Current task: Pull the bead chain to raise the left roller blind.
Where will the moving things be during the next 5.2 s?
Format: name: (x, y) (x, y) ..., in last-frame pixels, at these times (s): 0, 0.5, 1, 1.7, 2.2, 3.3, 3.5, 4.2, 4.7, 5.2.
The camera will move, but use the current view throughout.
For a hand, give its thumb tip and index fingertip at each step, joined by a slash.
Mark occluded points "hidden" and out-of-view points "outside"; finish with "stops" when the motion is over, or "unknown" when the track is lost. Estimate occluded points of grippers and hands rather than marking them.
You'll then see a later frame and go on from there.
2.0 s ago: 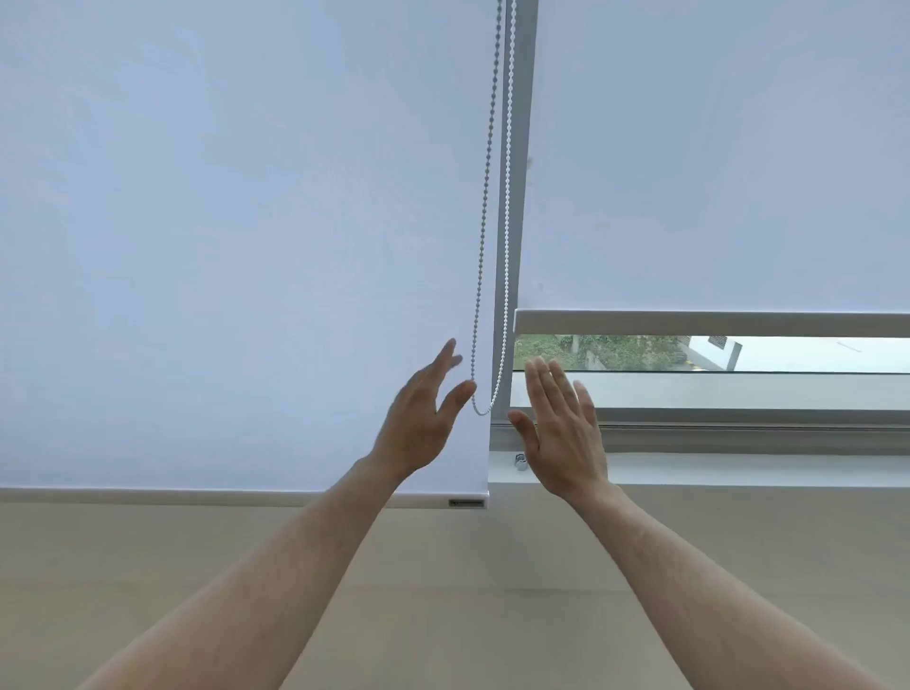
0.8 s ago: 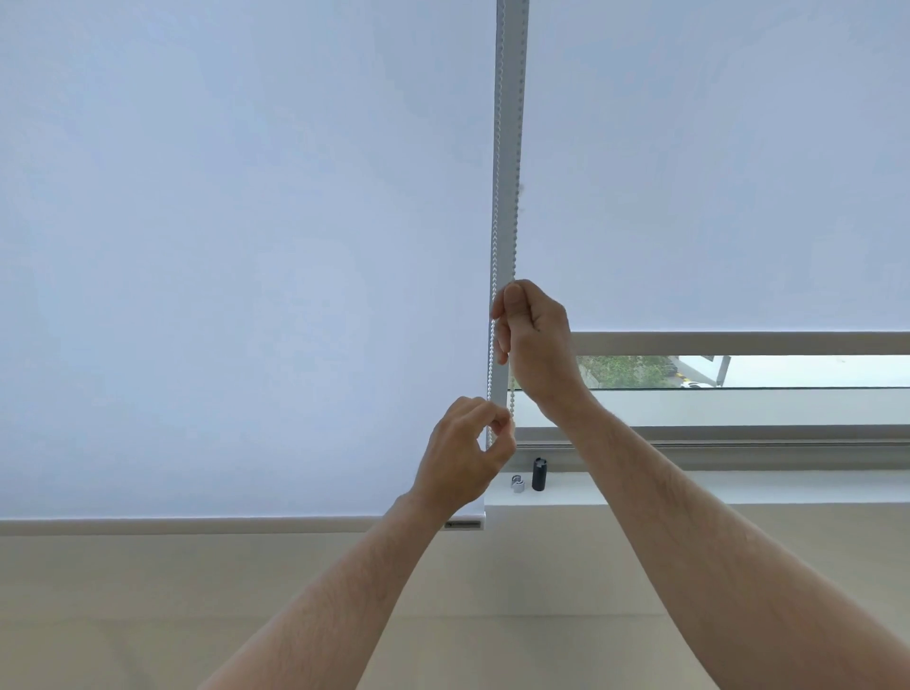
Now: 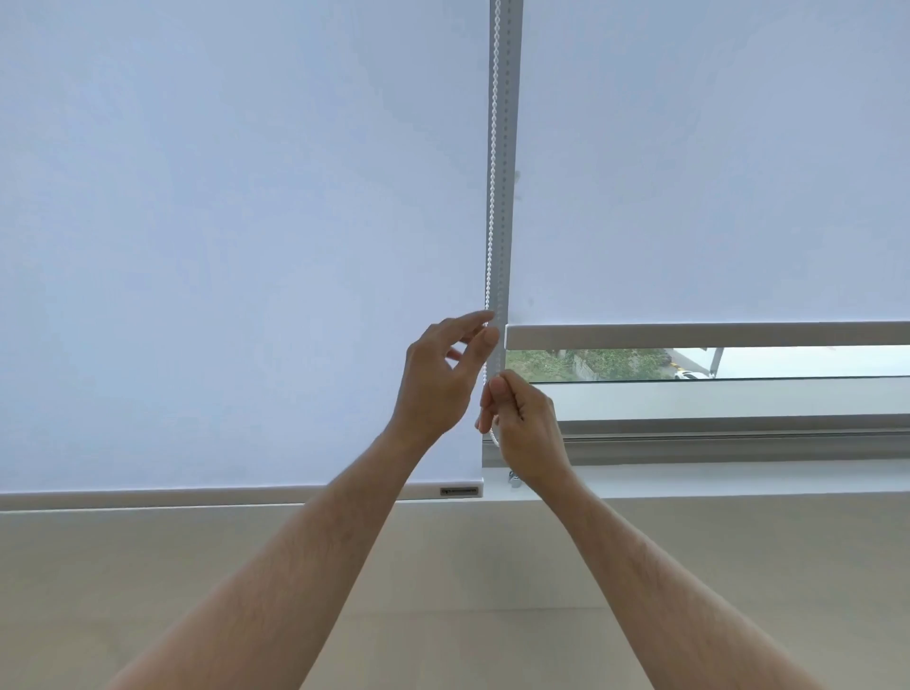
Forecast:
white bead chain loop: (496, 242) (485, 238) (502, 233) (493, 216) (493, 189) (494, 163) (495, 141) (501, 122) (506, 98) (501, 78)
white roller blind with labeled bottom bar: (242, 249) (237, 236) (239, 223) (243, 196) (223, 171) (217, 95) (211, 77) (194, 23) outside outside
left hand: (491, 330)/(495, 316) (483, 341)/(489, 352) (495, 388)/(497, 405) (487, 268)/(499, 263) (498, 273)/(500, 285) (474, 214)/(490, 222) (503, 155)/(512, 170) (512, 241)/(510, 266) (481, 227)/(495, 229) (521, 94)/(529, 93)
right hand: (499, 382)/(486, 410) (500, 401)/(475, 415) (496, 248)/(475, 265) (490, 332)/(485, 361) (488, 357)/(478, 361) (499, 229)/(484, 259) (497, 263)/(485, 292) (524, 108)/(493, 139) (510, 132)/(493, 162) (500, 225)/(492, 253)

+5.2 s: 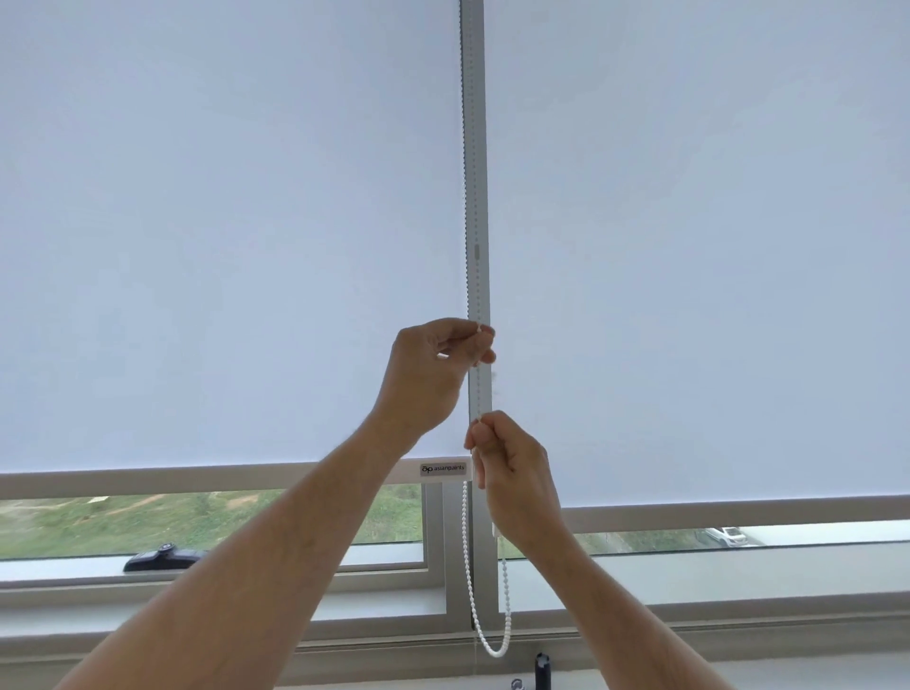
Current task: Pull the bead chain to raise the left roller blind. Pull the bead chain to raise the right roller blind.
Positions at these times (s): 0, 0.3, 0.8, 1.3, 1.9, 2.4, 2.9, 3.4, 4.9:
white bead chain loop: (473, 313) (468, 314) (472, 352) (470, 297) (484, 267) (473, 239) (473, 221) (466, 210) (473, 220)
white roller blind with labeled bottom bar: (233, 243) (238, 239) (227, 215) (236, 187) (228, 145) (209, 103) (208, 65) (195, 38) outside
left hand: (487, 334)/(493, 333) (479, 355)/(484, 358) (491, 420)/(494, 425) (440, 343)/(458, 354) (483, 310)/(488, 325) (494, 368)/(497, 384) (450, 306)/(477, 324) (485, 234)/(492, 255) (476, 157)/(489, 178)
right hand: (477, 428)/(471, 454) (506, 411)/(469, 427) (475, 273)/(450, 293) (490, 331)/(472, 351) (507, 368)/(473, 389) (481, 217)/(460, 241) (483, 257)/(466, 279) (476, 320)/(462, 349) (476, 269)/(461, 307)

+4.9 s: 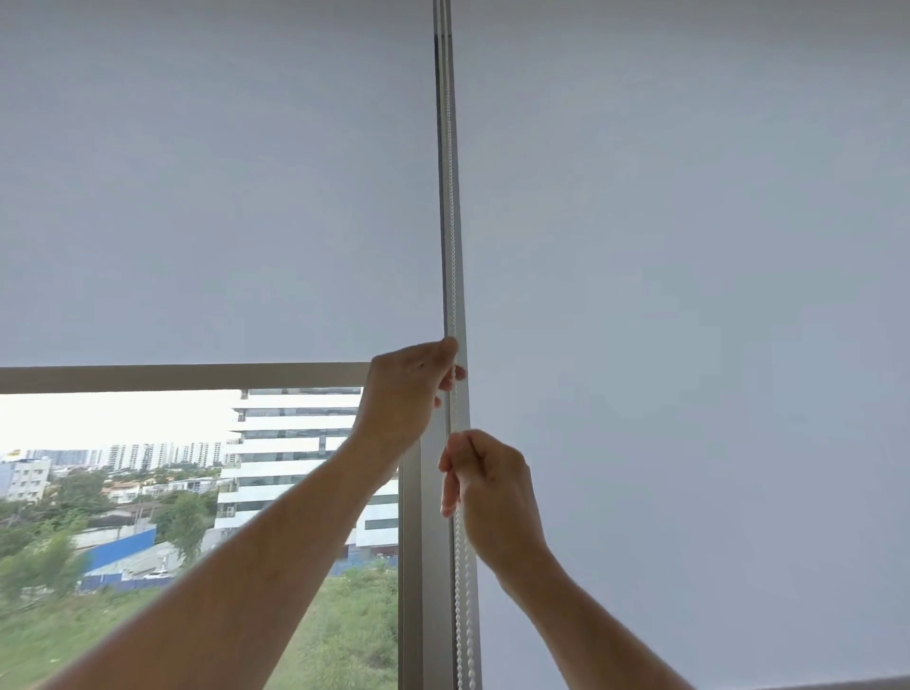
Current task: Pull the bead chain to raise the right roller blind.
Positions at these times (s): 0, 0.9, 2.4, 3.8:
white bead chain loop: (454, 398) (444, 361) (457, 369) (456, 310)
white roller blind with labeled bottom bar: (220, 195) (192, 147) (193, 126) (160, 25)
left hand: (455, 345)/(467, 361) (465, 447)/(472, 461) (470, 415)/(471, 434) (467, 331)/(472, 350)
right hand: (457, 441)/(442, 483) (458, 331)/(434, 360) (475, 333)/(448, 364) (498, 341)/(458, 394)

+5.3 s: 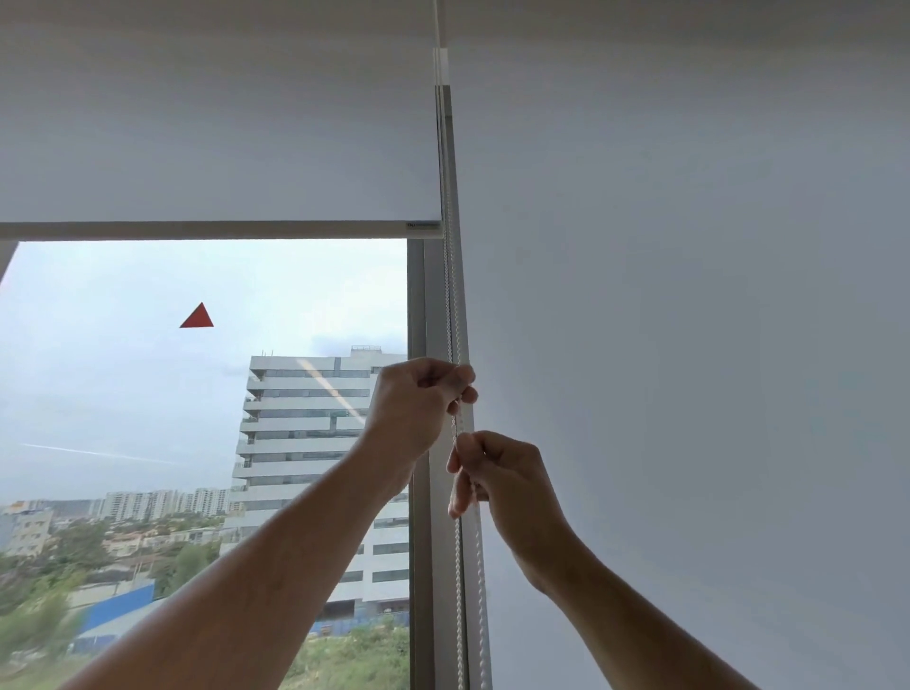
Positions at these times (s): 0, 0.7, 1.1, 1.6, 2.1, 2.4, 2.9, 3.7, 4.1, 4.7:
white bead chain loop: (459, 398) (461, 413) (462, 380) (453, 395) (450, 356) (447, 364) (457, 352) (453, 331) (449, 342) (449, 329)
white roller blind with labeled bottom bar: (219, 121) (212, 127) (231, 125) (219, 114) (193, 81) (193, 89) (209, 64) (189, 29) (188, 39) (194, 20)
left hand: (470, 369)/(475, 378) (485, 458)/(485, 478) (449, 436)/(472, 477) (460, 358)/(464, 376) (469, 414)/(471, 431) (470, 445)/(469, 471) (427, 360)/(446, 395) (480, 397)/(484, 413) (481, 432)/(485, 455) (443, 337)/(470, 364)
right hand: (456, 430)/(442, 477) (467, 350)/(443, 371) (468, 385)/(451, 416) (454, 430)/(436, 469) (481, 352)/(449, 380) (453, 346)/(427, 358) (459, 380)/(433, 414) (499, 348)/(464, 377) (464, 333)/(447, 353) (460, 393)/(448, 427)

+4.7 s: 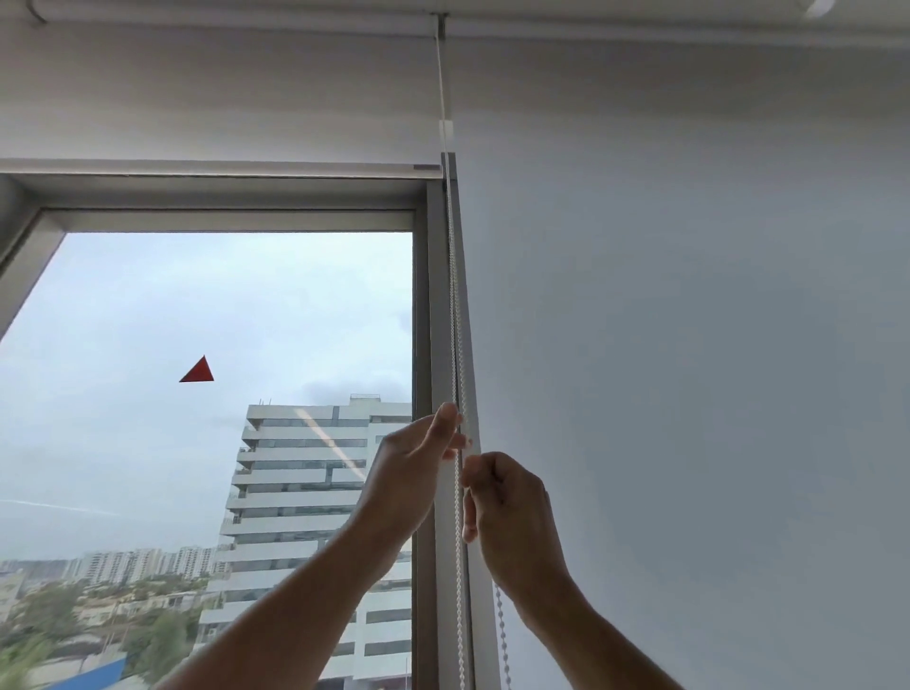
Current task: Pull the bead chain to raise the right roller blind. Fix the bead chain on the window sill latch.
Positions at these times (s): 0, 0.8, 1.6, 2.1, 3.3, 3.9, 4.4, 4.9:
white bead chain loop: (461, 391) (471, 378) (468, 409) (474, 532) outside outside outside outside
white roller blind with labeled bottom bar: (220, 100) (213, 78) (223, 95) hidden hidden hidden hidden hidden
left hand: (456, 403)/(483, 430) (496, 480)/(500, 510) (503, 561)/(518, 561) outside/(511, 679) outside outside outside outside
right hand: (473, 461)/(460, 499) (495, 405)/(474, 437) (474, 495)/(462, 485) (484, 592)/(475, 595) outside outside outside outside

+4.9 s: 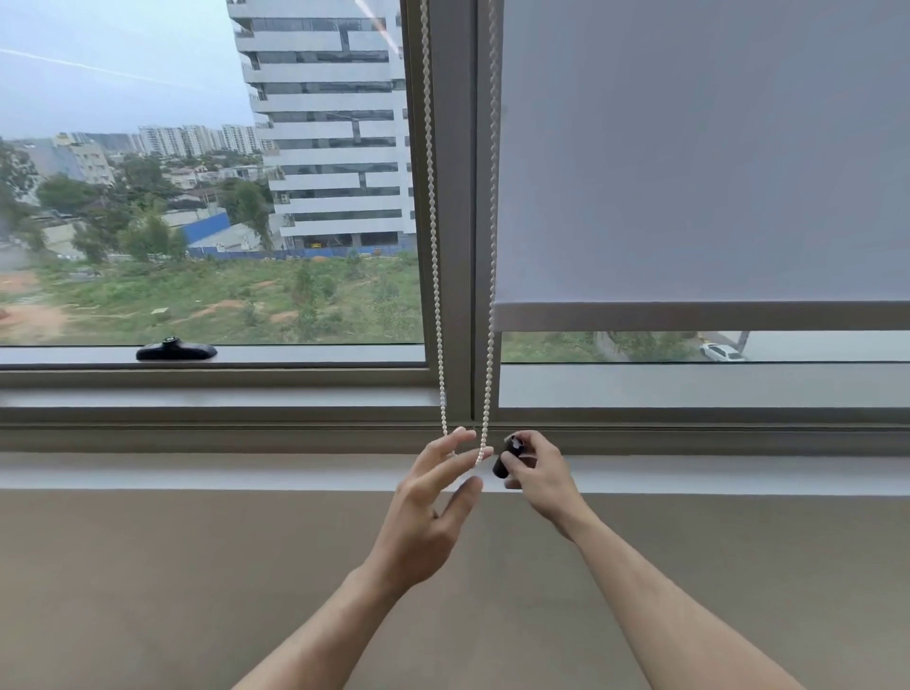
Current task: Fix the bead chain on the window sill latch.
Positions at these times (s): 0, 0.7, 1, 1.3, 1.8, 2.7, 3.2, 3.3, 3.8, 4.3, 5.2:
white bead chain loop: (464, 242) (465, 226) (446, 222) (440, 219) (460, 221) (465, 227) (463, 232) (463, 236) (453, 256) (460, 251) (458, 235)
black cylindrical chain weight: (508, 457) (470, 499) (459, 501) (459, 493) (448, 497) (465, 452) (464, 445) (460, 443) (454, 434) (453, 424) (440, 433)
small clear chain clip: (510, 470) (510, 470) (510, 470) (510, 470) (510, 470) (510, 470) (510, 470) (510, 470) (512, 467) (515, 462) (467, 391)
left hand: (477, 480)/(493, 452) (476, 459)/(491, 450) (470, 463)/(480, 451) (457, 464)/(480, 442) (464, 446)/(462, 426) (494, 461)/(490, 418) (491, 459)/(483, 415) (487, 457)/(481, 411) (474, 456)/(473, 413) (474, 450)/(473, 405) (475, 448)/(471, 407)
right hand: (508, 455)/(508, 448) (467, 469)/(467, 444) (456, 467)/(471, 436) (460, 466)/(467, 436) (449, 469)/(459, 432) (468, 462)/(488, 414) (530, 440)/(532, 431) (531, 448)/(534, 441) (509, 472)/(515, 451) (515, 470)/(509, 461) (467, 404)/(469, 389)

